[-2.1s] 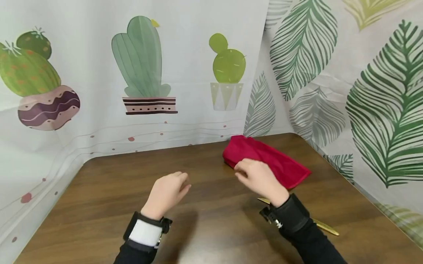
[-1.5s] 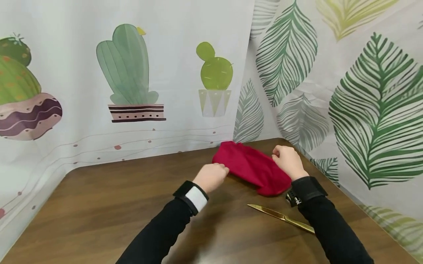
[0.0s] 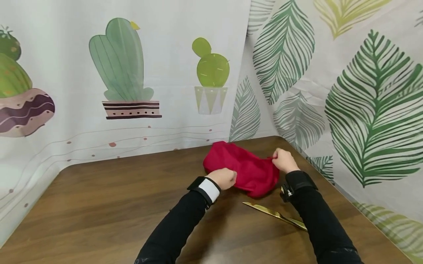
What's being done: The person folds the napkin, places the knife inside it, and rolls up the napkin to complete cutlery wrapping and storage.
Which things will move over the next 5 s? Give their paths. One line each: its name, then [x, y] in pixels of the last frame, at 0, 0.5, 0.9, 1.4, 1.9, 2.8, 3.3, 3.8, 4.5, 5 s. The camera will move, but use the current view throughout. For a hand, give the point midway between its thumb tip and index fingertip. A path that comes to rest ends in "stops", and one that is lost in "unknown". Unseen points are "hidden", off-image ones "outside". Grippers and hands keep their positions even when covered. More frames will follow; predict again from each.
red satin napkin: [242, 168] [227, 166] [212, 164] [190, 169] [177, 177] [169, 144] [184, 167] [191, 182] stops
left hand: [230, 179] [216, 149] [190, 176] [145, 171] [101, 164] [47, 137] [108, 143] [117, 159] [117, 169] [133, 196]
right hand: [271, 158] [218, 153] [198, 182] [198, 209] [222, 187] [261, 109] [240, 125] [231, 144] [230, 145] [247, 172]

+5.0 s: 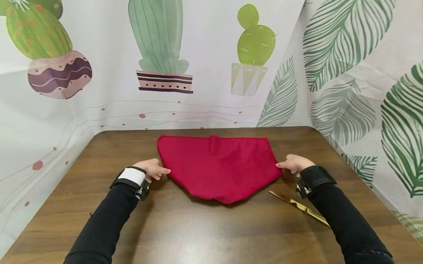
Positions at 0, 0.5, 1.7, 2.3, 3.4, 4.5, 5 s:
red satin napkin: [218, 166] [224, 169] [218, 147] [212, 168] [216, 159] [223, 197] hidden
left hand: [163, 172] [182, 167] [153, 137] [160, 161] [131, 152] [144, 247] unknown
right hand: [278, 162] [270, 171] [284, 122] [264, 147] [280, 137] [285, 227] unknown

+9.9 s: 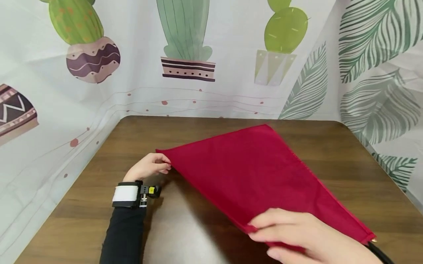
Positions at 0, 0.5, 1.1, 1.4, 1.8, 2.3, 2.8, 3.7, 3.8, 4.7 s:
red satin napkin: [250, 177] [256, 189] [256, 182] [244, 172] [237, 176] [234, 178] [232, 178] [241, 177] [241, 179] [232, 180]
left hand: [168, 166] [149, 173] [136, 186] [135, 185] [134, 184] [134, 186] [132, 189] [135, 192] [135, 192] [122, 205]
right hand: [257, 245] [321, 249] [275, 116] [261, 117] [247, 130] [244, 137] [245, 136] [321, 191] [333, 203] [344, 198]

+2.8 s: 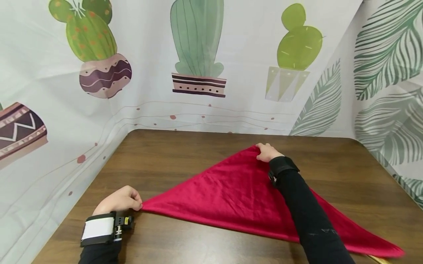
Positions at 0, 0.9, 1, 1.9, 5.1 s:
red satin napkin: [243, 197] [253, 197] [254, 199] [245, 200] [241, 196]
left hand: [139, 207] [142, 211] [142, 211] [128, 225] [122, 225]
right hand: [255, 151] [342, 215] [357, 229] [368, 224] unknown

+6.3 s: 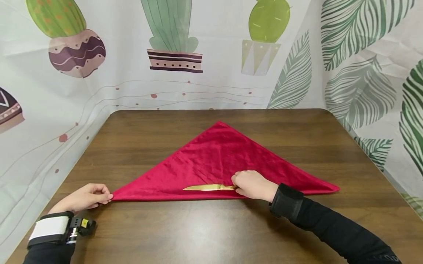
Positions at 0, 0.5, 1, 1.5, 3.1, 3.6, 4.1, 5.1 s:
red satin napkin: [221, 166] [220, 166] [222, 164] [235, 159] [233, 162] [234, 163] [233, 162] [235, 156]
gold table knife: [221, 188] [258, 181] stops
left hand: [108, 198] [115, 185] [165, 158] [209, 164] [212, 201] [214, 204] [217, 202] [221, 193]
right hand: [234, 191] [231, 181] [212, 167] [205, 166] [268, 170] unknown

